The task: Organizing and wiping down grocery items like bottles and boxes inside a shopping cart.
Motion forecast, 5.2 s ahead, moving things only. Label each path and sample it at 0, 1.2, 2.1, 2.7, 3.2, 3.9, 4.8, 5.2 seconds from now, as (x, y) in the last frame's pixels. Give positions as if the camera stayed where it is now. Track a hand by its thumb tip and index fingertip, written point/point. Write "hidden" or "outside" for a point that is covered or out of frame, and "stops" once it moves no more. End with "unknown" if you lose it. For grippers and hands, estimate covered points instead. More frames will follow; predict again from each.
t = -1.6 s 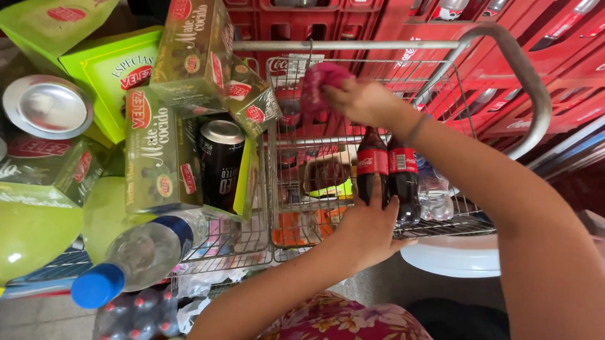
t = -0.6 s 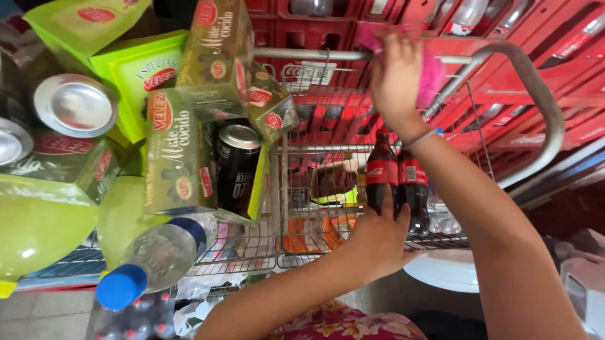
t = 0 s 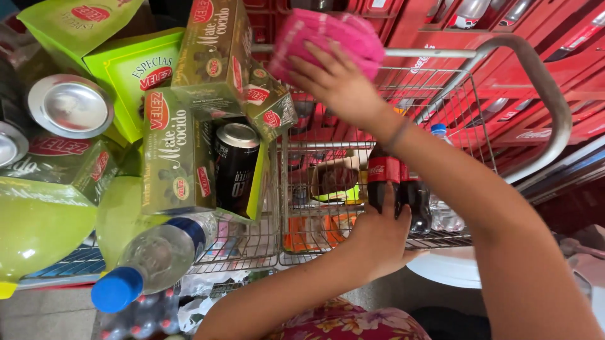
pink cloth with white stripes: (329, 47) (384, 145) (360, 182) (195, 123) (199, 124) (256, 144) (464, 159) (401, 164)
small water bottle with blue cap and label: (444, 189) (444, 189) (444, 189) (444, 189) (444, 189) (458, 174) (561, 177) (503, 141)
left hand: (424, 252)/(403, 206) (437, 253)/(414, 209) (349, 165)/(341, 151) (194, 166)/(164, 144) (194, 167)/(177, 157) (246, 168)/(182, 165) (460, 234)/(483, 126) (416, 208)/(410, 180)
right hand: (321, 91)/(290, 78) (406, 131)/(404, 111) (399, 173)/(391, 138) (384, 211)/(370, 201) (439, 137)/(454, 112) (456, 123)/(462, 123) outside outside/(582, 62)

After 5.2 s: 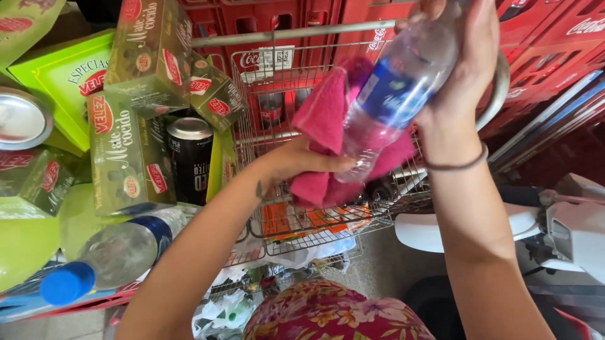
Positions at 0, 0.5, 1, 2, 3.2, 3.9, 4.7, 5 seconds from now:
pink cloth with white stripes: (336, 132) (320, 123) (306, 103) (309, 99) (299, 125) (323, 132) (276, 89) (195, 74)
small water bottle with blue cap and label: (399, 90) (353, 78) (334, 97) (337, 97) (365, 75) (345, 96) (333, 81) (298, 121)
left hand: (347, 170)/(354, 148) (356, 149)/(344, 118) (349, 132)/(325, 90) (329, 109)/(334, 110) (298, 98)/(311, 120) (359, 155)/(335, 85) (281, 82)/(268, 87) (164, 55)/(144, 43)
right hand: (479, 3)/(453, 4) (383, 18)/(350, 12) (320, 78)/(316, 60) (344, 58)/(344, 59) (419, 29)/(407, 30) (385, 40)/(369, 48) (360, 43)/(348, 48) (298, 99)/(307, 84)

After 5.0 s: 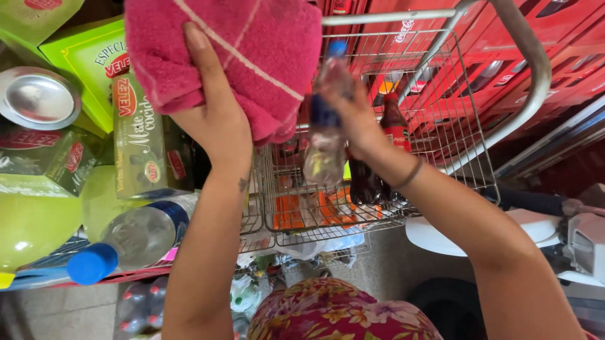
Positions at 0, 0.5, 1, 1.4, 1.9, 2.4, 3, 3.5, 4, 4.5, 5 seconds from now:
pink cloth with white stripes: (227, 61) (224, 65) (234, 69) (237, 68) (239, 66) (238, 69) (244, 72) (264, 62) (265, 64) (283, 77) (388, 102)
small water bottle with blue cap and label: (328, 115) (291, 175) (287, 172) (290, 173) (291, 172) (286, 156) stops
small Coca-Cola bottle: (396, 137) (396, 137) (396, 137) (396, 137) (396, 137) (396, 137) (396, 137) (397, 150) (406, 148) (405, 145) (406, 129)
left hand: (198, 41)/(177, 27) (190, 43)/(180, 35) (204, 45)/(182, 25) (207, 44)/(180, 23) (212, 43)/(181, 22) (210, 47)/(180, 24) (223, 49)/(196, 27) (263, 59)/(266, 78) (271, 65)/(258, 57) (283, 65)/(274, 92) (377, 141)/(384, 91)
right hand: (324, 90)/(333, 75) (278, 141)/(286, 125) (285, 147)/(286, 140) (287, 144)/(288, 127) (292, 142)/(294, 116) (303, 118)/(299, 116) (393, 128)/(405, 111) (386, 128)/(401, 134) (394, 130)/(409, 128) (390, 132)/(405, 119) (413, 108)/(449, 42)

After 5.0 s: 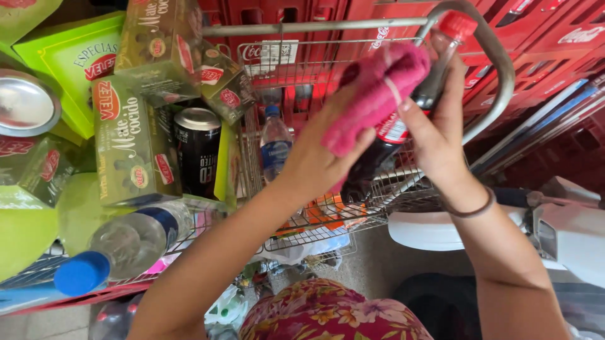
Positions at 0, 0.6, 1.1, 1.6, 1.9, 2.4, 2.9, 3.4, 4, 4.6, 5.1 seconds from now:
pink cloth with white stripes: (378, 94) (351, 166) (315, 109) (380, 106) (354, 123) (358, 162) (348, 137) (354, 156) (340, 118) (334, 137) (326, 126)
small Coca-Cola bottle: (406, 111) (406, 93) (403, 102) (425, 58) (389, 83) (372, 102) (367, 93) (370, 99) (368, 83) (424, 77) (409, 129)
left hand: (370, 131)/(372, 86) (351, 113)/(372, 135) (330, 108)/(326, 99) (352, 137)/(385, 127) (374, 154)/(340, 83) (362, 150)/(365, 138) (369, 156)/(333, 89) (371, 146)/(356, 101) (369, 146)/(331, 82) (342, 146)/(331, 118) (333, 131)/(315, 100)
right hand: (401, 100)/(431, 39) (460, 36)/(444, 33) (423, 90)/(492, 64) (437, 47)/(434, 32) (416, 41)/(409, 35) (386, 34)/(364, 51) (375, 53)/(364, 67) (369, 49)/(359, 73) (382, 42)/(373, 47) outside/(462, 11) (387, 78)/(401, 101)

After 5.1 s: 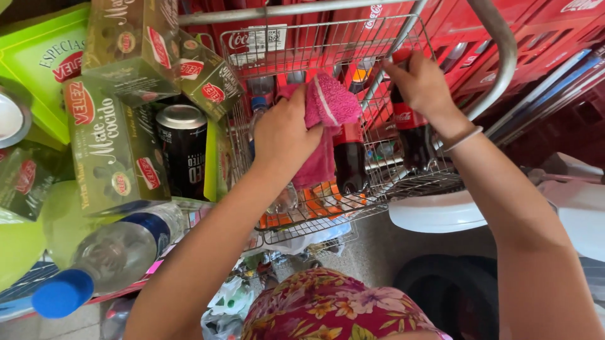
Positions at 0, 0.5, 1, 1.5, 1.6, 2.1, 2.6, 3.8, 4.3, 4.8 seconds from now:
pink cloth with white stripes: (321, 118) (319, 115) (327, 110) (364, 126) (385, 127) (446, 110) (439, 113) (317, 127) (352, 145) (329, 142)
small Coca-Cola bottle: (349, 146) (349, 146) (349, 146) (355, 141) (356, 141) (359, 138) (360, 118) (270, 96) (328, 95) (267, 128)
left hand: (329, 123)/(308, 91) (327, 123)/(308, 90) (334, 102)/(319, 81) (355, 111)/(358, 94) (357, 124)/(349, 90) (380, 153)/(339, 110) (374, 145)/(333, 83) (286, 123)/(231, 85) (309, 129)/(301, 95) (301, 111)/(256, 110)
right hand: (384, 62)/(400, 86) (379, 92)/(399, 89) (367, 100)/(370, 80) (371, 129)/(377, 114) (401, 114)/(410, 104) (460, 105)/(493, 94) (466, 105)/(488, 97) (311, 171)/(305, 132) (326, 184)/(328, 147) (320, 171)/(331, 123)

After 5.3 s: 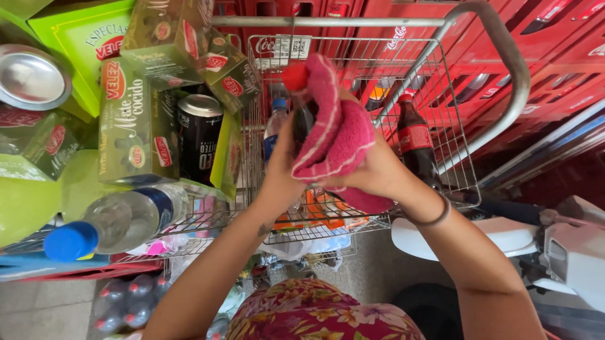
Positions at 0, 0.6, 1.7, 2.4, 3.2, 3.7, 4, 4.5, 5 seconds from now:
pink cloth with white stripes: (338, 137) (371, 167) (479, 145) (465, 136) (456, 137) (431, 129) (368, 120) (358, 165) (371, 125)
small water bottle with blue cap and label: (276, 142) (276, 142) (276, 142) (276, 142) (282, 159) (339, 124) (355, 87) (313, 85) (304, 74)
small Coca-Cola bottle: (302, 113) (292, 113) (396, 148) (394, 144) (390, 142) (390, 142) (390, 142) (390, 142) hidden
left hand: (340, 162)/(308, 104) (298, 122)/(267, 96) (423, 133)/(377, 125) (394, 158)/(375, 146) (312, 150)/(281, 99) (358, 134)/(355, 61) (373, 132)/(328, 48) (304, 112)/(233, 49) (345, 105)/(301, 56)
right hand: (303, 183)/(320, 91) (366, 184)/(374, 168) (447, 139)/(478, 135) (434, 136)/(459, 130) (439, 146)/(464, 126) (450, 131)/(432, 123) (357, 138)/(353, 133) (377, 137)/(326, 142) (341, 147)/(387, 104)

